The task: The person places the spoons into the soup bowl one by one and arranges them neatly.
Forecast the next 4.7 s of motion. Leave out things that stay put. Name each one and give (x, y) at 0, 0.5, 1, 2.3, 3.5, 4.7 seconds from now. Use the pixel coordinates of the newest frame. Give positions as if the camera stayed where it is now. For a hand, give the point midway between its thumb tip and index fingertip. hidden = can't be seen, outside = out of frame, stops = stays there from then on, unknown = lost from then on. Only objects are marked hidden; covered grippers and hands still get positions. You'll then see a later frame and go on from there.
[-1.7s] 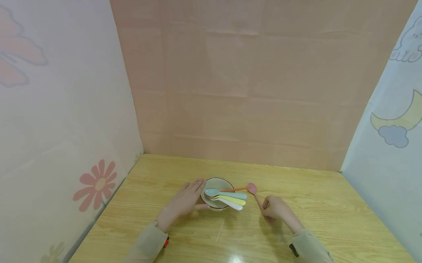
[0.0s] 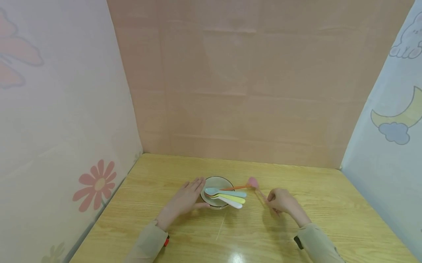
pink plastic spoon: (262, 196) (264, 190) (264, 184) (255, 177) (244, 178) (235, 183)
right hand: (273, 206) (276, 201) (276, 194) (267, 186) (257, 186) (248, 188)

